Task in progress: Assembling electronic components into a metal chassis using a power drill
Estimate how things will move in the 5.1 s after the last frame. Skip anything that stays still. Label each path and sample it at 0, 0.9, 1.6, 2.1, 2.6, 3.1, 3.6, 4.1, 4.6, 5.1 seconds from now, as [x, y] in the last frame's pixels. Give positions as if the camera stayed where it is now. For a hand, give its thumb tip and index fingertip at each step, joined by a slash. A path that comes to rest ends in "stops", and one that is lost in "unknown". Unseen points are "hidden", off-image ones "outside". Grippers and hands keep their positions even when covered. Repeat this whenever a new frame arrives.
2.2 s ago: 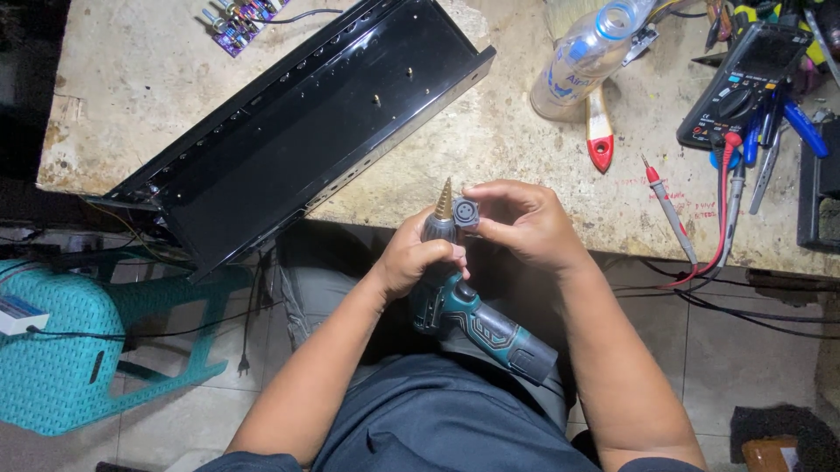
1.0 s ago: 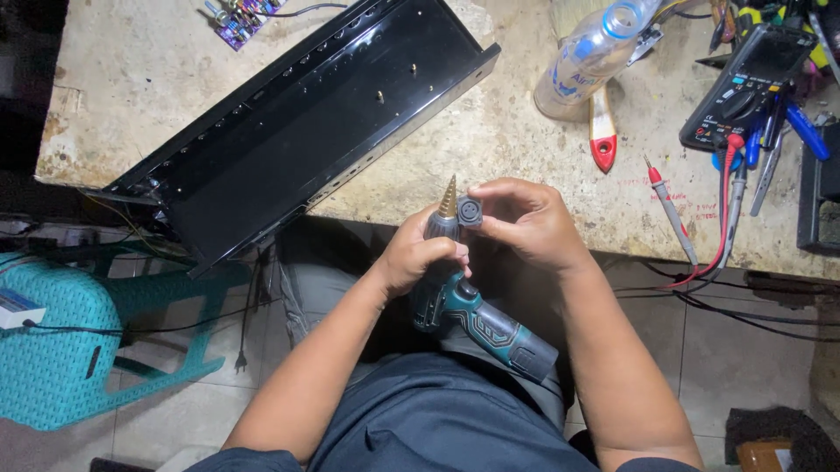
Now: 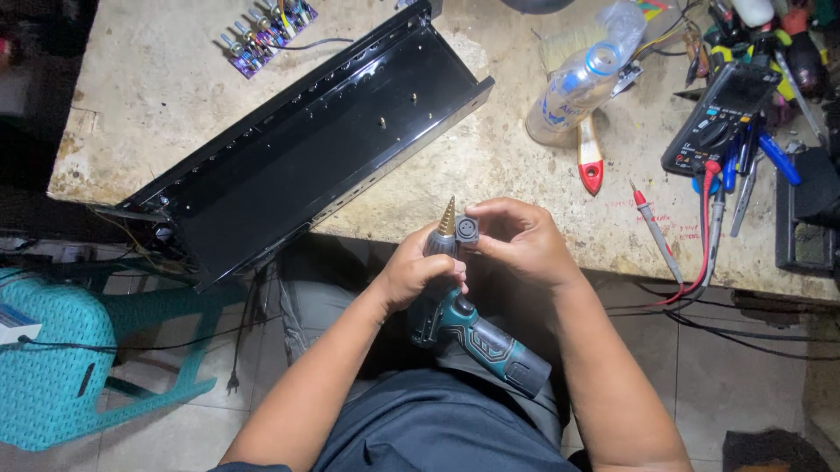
teal cordless drill: [462, 324] [461, 329] [440, 337] [397, 343] [399, 346] [423, 358] [420, 353] [421, 360] [422, 350] [400, 339]
gold step drill bit: [448, 218] [451, 222] [444, 274] [394, 293] [387, 300] [403, 286] [417, 294] [628, 174] [624, 166] [621, 158]
small black XLR socket: [467, 229] [518, 194] [527, 193] stops
left hand: [465, 273]/[469, 256] [467, 273]/[469, 260] [444, 316]/[428, 307] [405, 339]/[404, 339] [405, 339]/[406, 334] [422, 338]/[430, 301] [426, 341]/[423, 326] [426, 338]/[414, 319] [423, 328]/[415, 309] [401, 311]/[390, 289]
right hand: [466, 242]/[468, 209] [512, 207]/[523, 179] [402, 302]/[449, 303] [372, 321]/[417, 317] [382, 341]/[401, 317] [407, 328]/[392, 297] [422, 293]/[407, 295] [618, 182]/[609, 200] [578, 159]/[639, 112] [538, 187]/[565, 158]

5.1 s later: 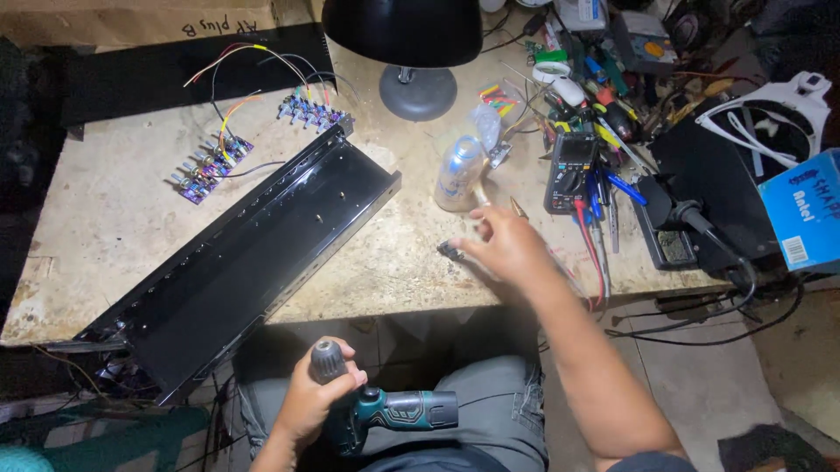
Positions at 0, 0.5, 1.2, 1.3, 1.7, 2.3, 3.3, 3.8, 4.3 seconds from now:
teal cordless drill: [367, 406] [404, 337] [412, 291] [412, 295] [417, 308] stops
left hand: [364, 378]/[350, 359] [390, 302]/[382, 283] [407, 271]/[398, 260] [408, 275]/[400, 263] [412, 286]/[403, 266] [409, 279]/[401, 259] [414, 285]/[406, 264] [410, 279]/[405, 263] [411, 275]/[405, 260]
right hand: [453, 243]/[470, 216] [446, 166]/[475, 123] [401, 41]/[418, 34] [421, 64]/[437, 57] [479, 174]/[491, 158] [492, 207]/[496, 188] [444, 253]/[447, 236] [429, 83]/[439, 92] [434, 151]/[437, 161]

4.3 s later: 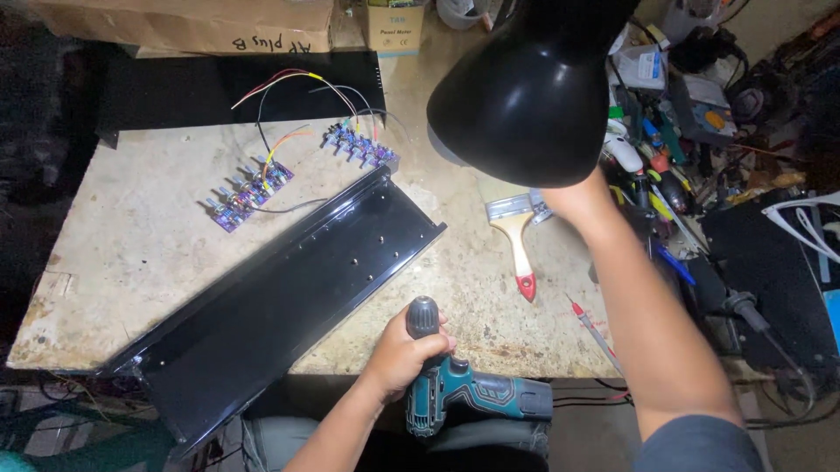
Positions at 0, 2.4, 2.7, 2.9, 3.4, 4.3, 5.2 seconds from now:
teal cordless drill: [453, 387] [566, 153] stops
black metal chassis with blue front panel: [278, 304] [278, 304] [278, 304] [278, 304] [309, 295] [256, 346] [303, 330]
left hand: [452, 342]/[444, 323] [439, 330]/[439, 307] [315, 322]/[318, 312] [260, 265]/[251, 248] [285, 255]/[271, 254] [183, 357]/[210, 347] [307, 389]/[299, 366]

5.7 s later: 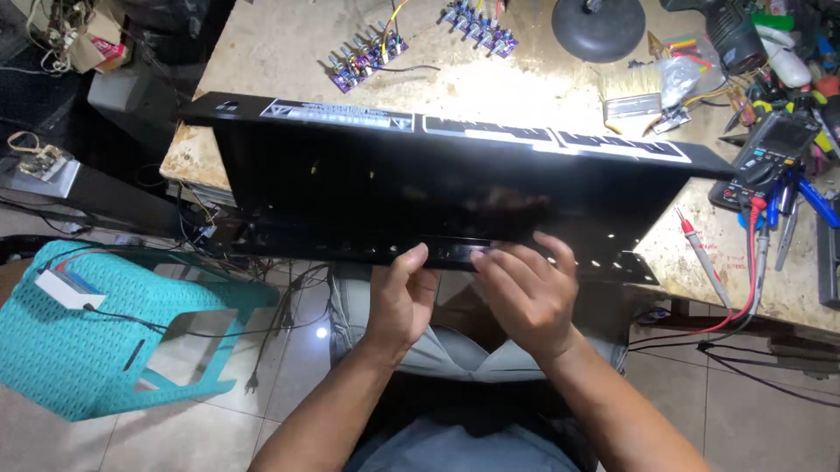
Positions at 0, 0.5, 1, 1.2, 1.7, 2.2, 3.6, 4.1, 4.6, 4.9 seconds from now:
black metal chassis with blue front panel: [440, 186] [445, 236] [431, 225] [419, 193] [422, 181] [410, 190] [392, 174] [408, 204] [411, 218] [381, 250]
left hand: [416, 251]/[413, 231] [412, 296]/[411, 258] [405, 285]/[407, 253] [382, 251]/[403, 238] [338, 196]/[379, 189] [425, 224]/[401, 228] [408, 171]/[421, 132] [434, 236]/[442, 207] [424, 286]/[434, 283] [352, 306]/[346, 316]
right hand: [471, 267]/[473, 262] [472, 275]/[471, 283] [466, 276]/[463, 273] [467, 274]/[463, 261] [454, 222]/[425, 191] [443, 204]/[427, 182] [615, 244]/[631, 225] [524, 223]/[497, 214] [484, 287]/[467, 273] [480, 319]/[461, 291]

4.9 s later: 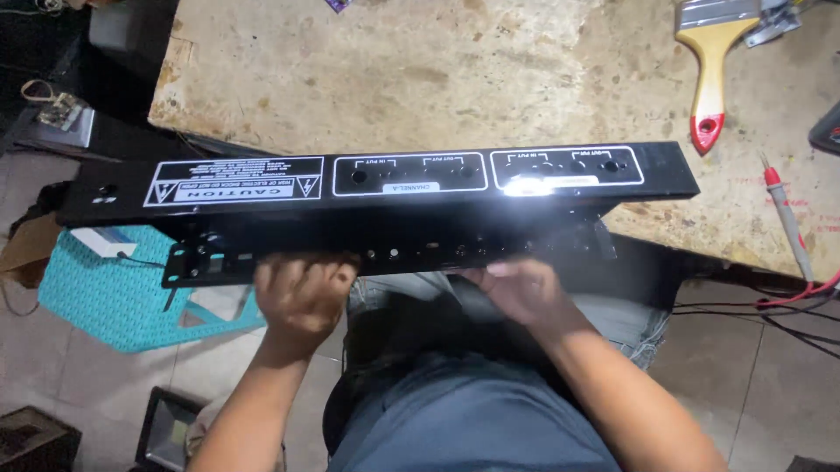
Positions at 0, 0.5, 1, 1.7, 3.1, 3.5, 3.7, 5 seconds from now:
black metal chassis with blue front panel: [387, 203] [175, 324] [156, 369] [213, 338] [277, 229] [337, 158] [366, 151] [472, 107]
left hand: [354, 267]/[349, 276] [160, 406]/[162, 396] outside outside [142, 436]/outside [176, 318]/[174, 325] [273, 259]/[284, 260] [442, 172]/[449, 170]
right hand: [502, 277]/[482, 246] [313, 215]/[260, 218] [265, 260]/[223, 259] [246, 250]/[204, 245] [399, 177]/[356, 150] [503, 174]/[479, 161] [509, 190]/[476, 155] [561, 212]/[560, 222]

